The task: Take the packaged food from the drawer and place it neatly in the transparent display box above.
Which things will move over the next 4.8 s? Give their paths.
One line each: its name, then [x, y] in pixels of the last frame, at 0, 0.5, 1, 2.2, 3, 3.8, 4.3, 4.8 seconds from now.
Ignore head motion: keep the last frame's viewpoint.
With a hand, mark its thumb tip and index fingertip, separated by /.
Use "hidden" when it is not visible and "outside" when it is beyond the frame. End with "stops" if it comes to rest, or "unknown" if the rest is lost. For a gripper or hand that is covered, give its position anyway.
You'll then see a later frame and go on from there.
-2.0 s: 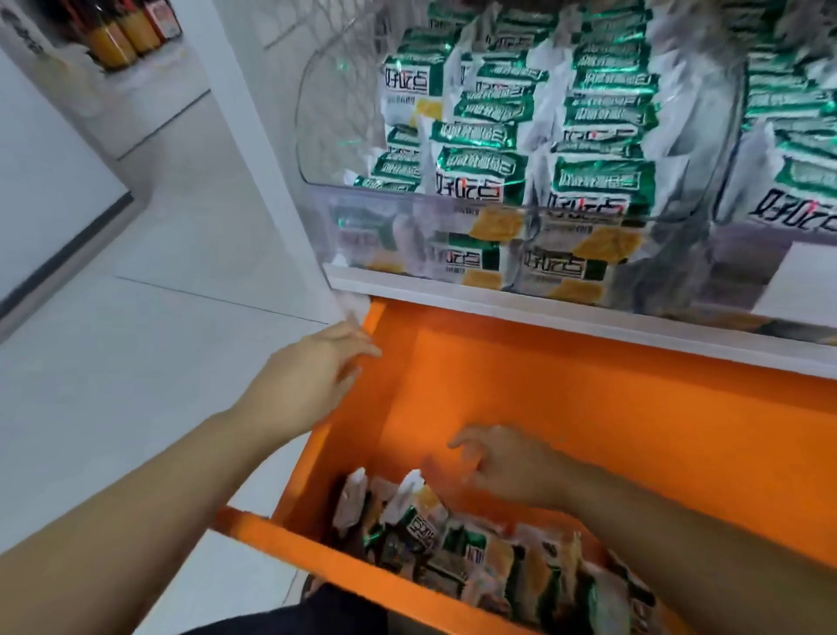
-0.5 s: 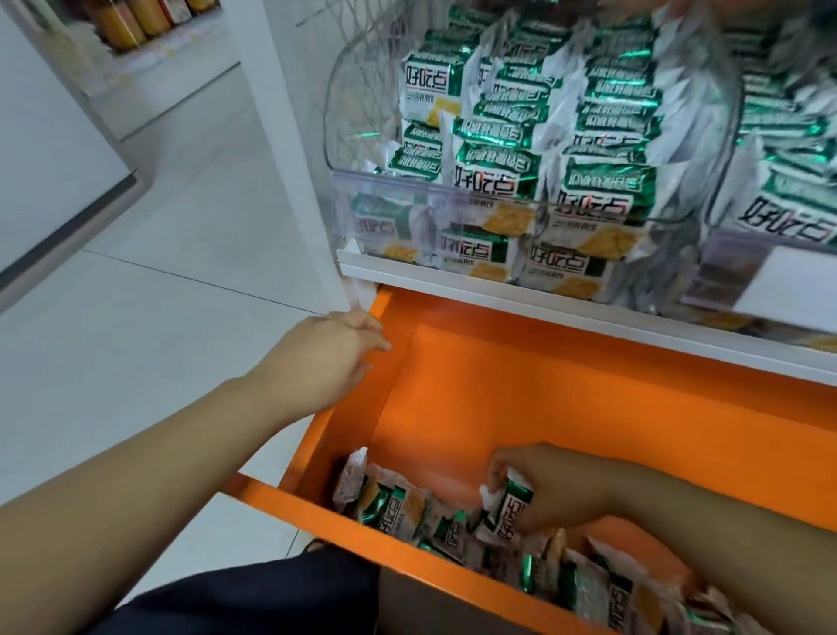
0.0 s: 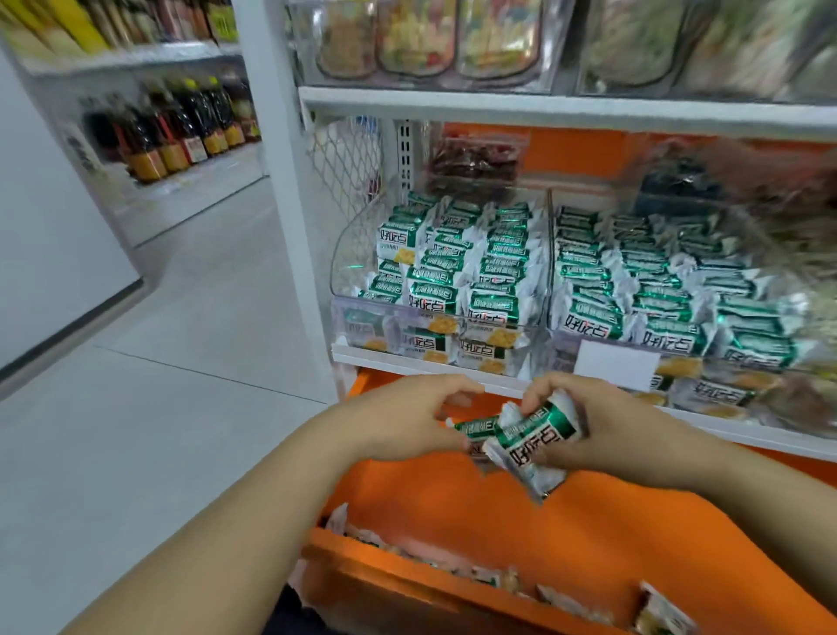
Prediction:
bunch of green-and-white biscuit packets: [523, 443] [534, 386] [492, 339] [400, 244] [385, 250] [388, 257] stops
bunch of green-and-white biscuit packets: [367, 550] [367, 550] [367, 550] [367, 550] [367, 550] [367, 550] [361, 563] [399, 499]
left hand: [478, 439]/[490, 384] [494, 362]/[507, 352] [488, 351]/[480, 268] [350, 294]/[342, 268] [333, 302]/[331, 288] [332, 434]/[343, 418] [342, 433]/[346, 415] [350, 435]/[354, 414]
right hand: [525, 454]/[522, 419] [551, 402]/[543, 338] [483, 336]/[497, 297] [390, 257]/[397, 205] [374, 239]/[370, 222] [390, 535]/[386, 504] [365, 573]/[367, 544] [399, 523]/[405, 505]

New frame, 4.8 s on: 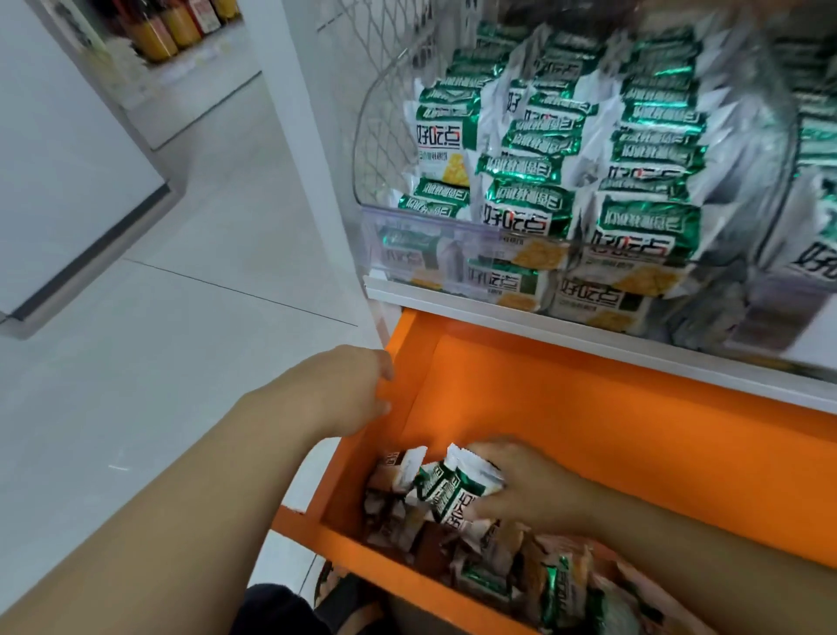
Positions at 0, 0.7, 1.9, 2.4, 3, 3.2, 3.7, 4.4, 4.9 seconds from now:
bunch of green-and-white biscuit packets: [455, 487] [600, 304] [413, 100] [416, 157] [415, 161] [417, 155] [416, 148] stops
green-and-white biscuit packet: [396, 471] [396, 471] [396, 471] [396, 471] [396, 471] [396, 471] [396, 471] [397, 479] [434, 367]
left hand: [391, 401]/[396, 369] [619, 365]/[559, 155] [389, 274]/[384, 170] [408, 273]/[390, 179] [412, 272]/[390, 180] [410, 273]/[390, 178] [373, 377]/[370, 326] [369, 400]/[390, 373] [347, 294]/[361, 284]
right hand: [454, 509]/[463, 486] [581, 361]/[588, 224] [417, 124]/[417, 2] [437, 155]/[394, 97] [425, 170]/[416, 102] [422, 168]/[411, 96] [457, 374]/[429, 375] [411, 470]/[411, 454] [463, 347]/[430, 347]

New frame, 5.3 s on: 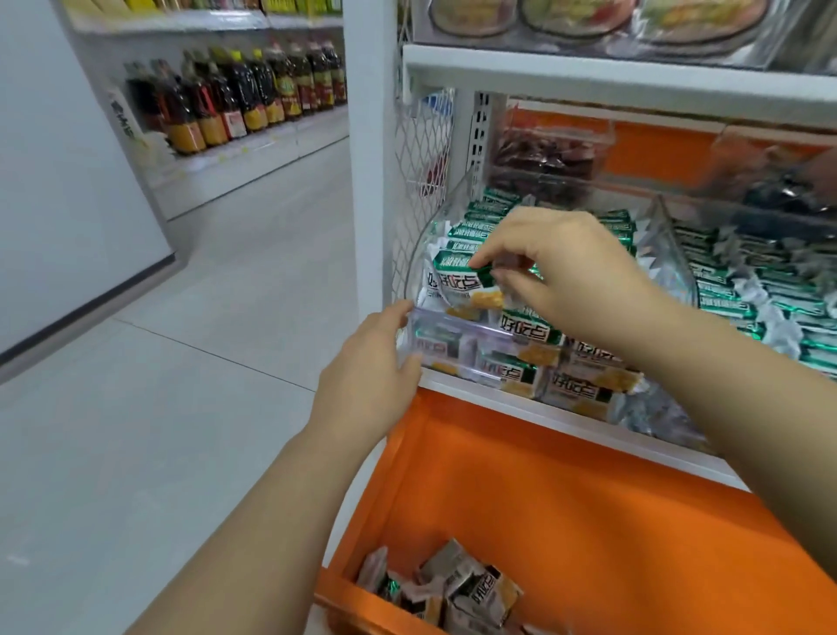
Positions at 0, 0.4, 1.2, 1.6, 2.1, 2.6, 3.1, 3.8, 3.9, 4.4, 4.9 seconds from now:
green-and-white biscuit packet: [467, 281] [440, 300] stops
bunch of green-and-white biscuit packets: [473, 585] [473, 585] [473, 585] [473, 585] [473, 585] [473, 585] [466, 579] [499, 572] [508, 569] [694, 573] outside
left hand: [421, 343]/[412, 287] [418, 344]/[411, 283] [419, 346]/[409, 283] [427, 352]/[414, 288] [424, 350]/[415, 287] [393, 461]/[397, 429] [390, 468]/[397, 429] [403, 469]/[407, 428] [416, 470]/[424, 428] [654, 527]/[652, 499] outside
right hand: [496, 265]/[468, 261] [461, 306]/[447, 270] [469, 313]/[509, 249] [476, 304]/[521, 242] [510, 272]/[533, 249] [482, 465]/[472, 461] [491, 564]/[443, 533] [507, 613]/[474, 525] [515, 611]/[484, 520] outside/[639, 508] outside

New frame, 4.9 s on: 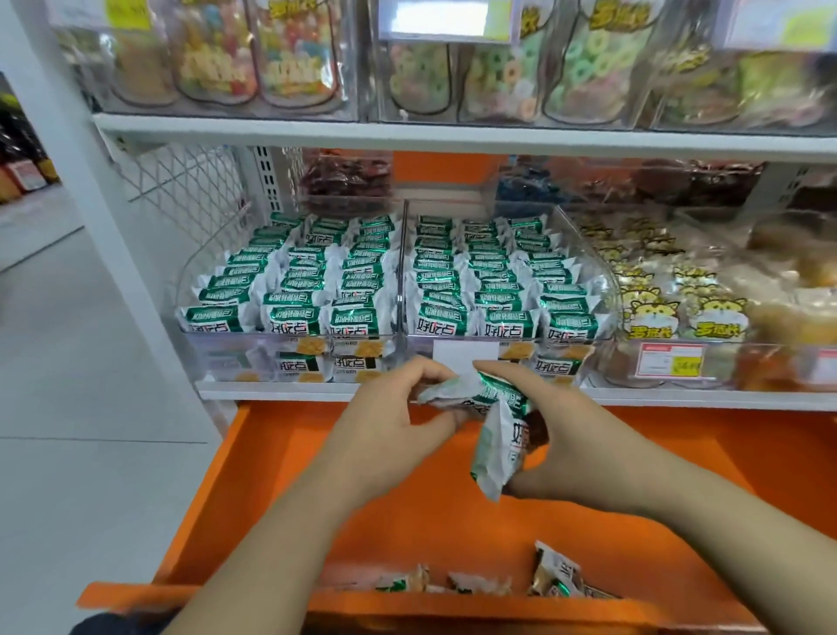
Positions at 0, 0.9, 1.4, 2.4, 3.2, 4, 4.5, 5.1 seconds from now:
bunch of green-and-white biscuit packets: [489, 422] [480, 389] [462, 332] [429, 210] [423, 215] [424, 212] [422, 214] [429, 211]
left hand: [471, 408]/[470, 388] [504, 399]/[502, 355] [472, 344]/[465, 311] [404, 270]/[414, 255] [406, 268]/[414, 257] [404, 269]/[414, 257] [405, 270]/[414, 256] [391, 280]/[401, 268]
right hand: [499, 484]/[460, 361] [460, 435]/[449, 335] [460, 372]/[467, 268] [425, 224]/[430, 193] [430, 208]/[418, 192] [427, 231]/[421, 188] [420, 227]/[408, 188] [441, 258]/[429, 242]

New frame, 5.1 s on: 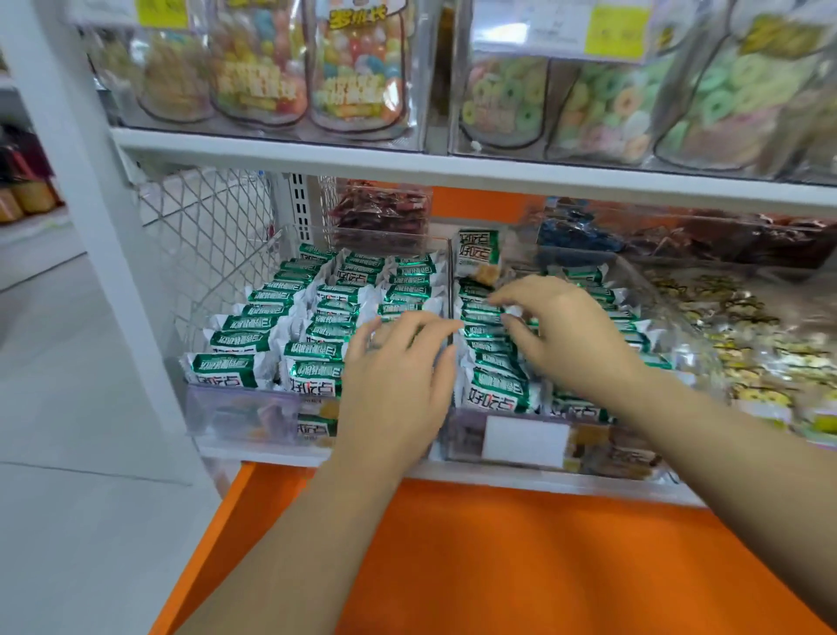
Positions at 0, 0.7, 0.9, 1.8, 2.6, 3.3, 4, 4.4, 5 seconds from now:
bunch of green-and-white biscuit packets: hidden outside outside outside [610, 529] [574, 512] [505, 278] [484, 275] [477, 273]
left hand: [445, 343]/[455, 327] [473, 535]/[482, 532] [480, 534]/[494, 533] [552, 573]/[567, 558] [540, 533]/[560, 484] [584, 556]/[561, 458] [436, 390]/[466, 338] [422, 400]/[454, 345] [438, 403]/[461, 345]
right hand: [501, 316]/[486, 295] outside/[569, 622] outside outside/[617, 592] [663, 592]/[632, 498] [611, 560]/[606, 435] [501, 277]/[535, 245] [479, 283]/[500, 242] [471, 284]/[469, 247]

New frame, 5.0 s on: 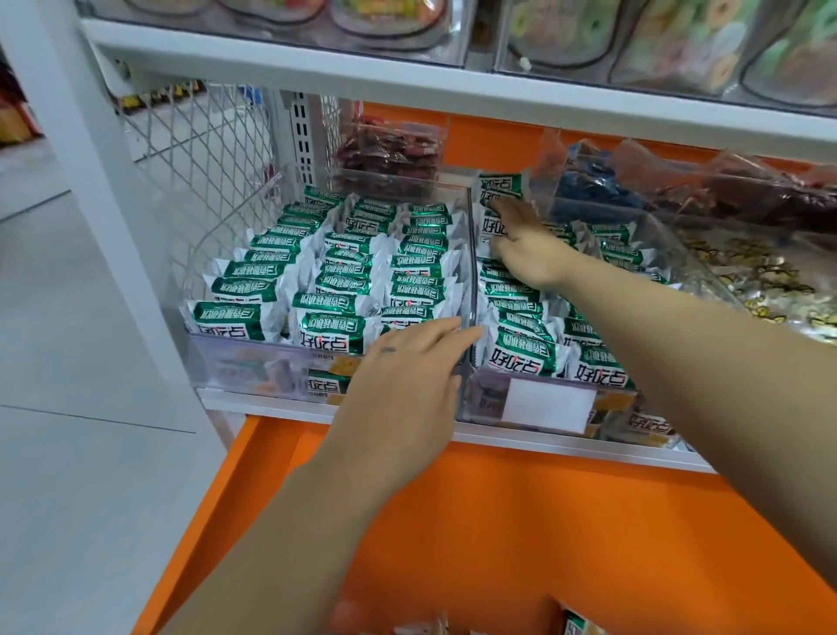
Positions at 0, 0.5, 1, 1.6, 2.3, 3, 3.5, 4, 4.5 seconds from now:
bunch of green-and-white biscuit packets: [579, 625] [579, 625] [579, 625] [579, 625] outside outside outside [566, 632] [614, 518]
green-and-white biscuit packet: hidden hidden hidden outside outside outside outside [566, 588] [675, 504]
left hand: [460, 362]/[487, 302] [461, 361]/[488, 304] [455, 374]/[488, 315] [437, 517]/[468, 431] [432, 512]/[458, 447] [432, 515]/[459, 447] [433, 513]/[460, 448] [432, 530]/[455, 456] [467, 477]/[477, 426]
right hand: [493, 237]/[491, 196] [491, 249]/[508, 193] [502, 271]/[492, 229] [569, 612]/[531, 573] outside/[513, 620] outside/[524, 599] outside outside/[536, 586] [625, 589]/[596, 462]

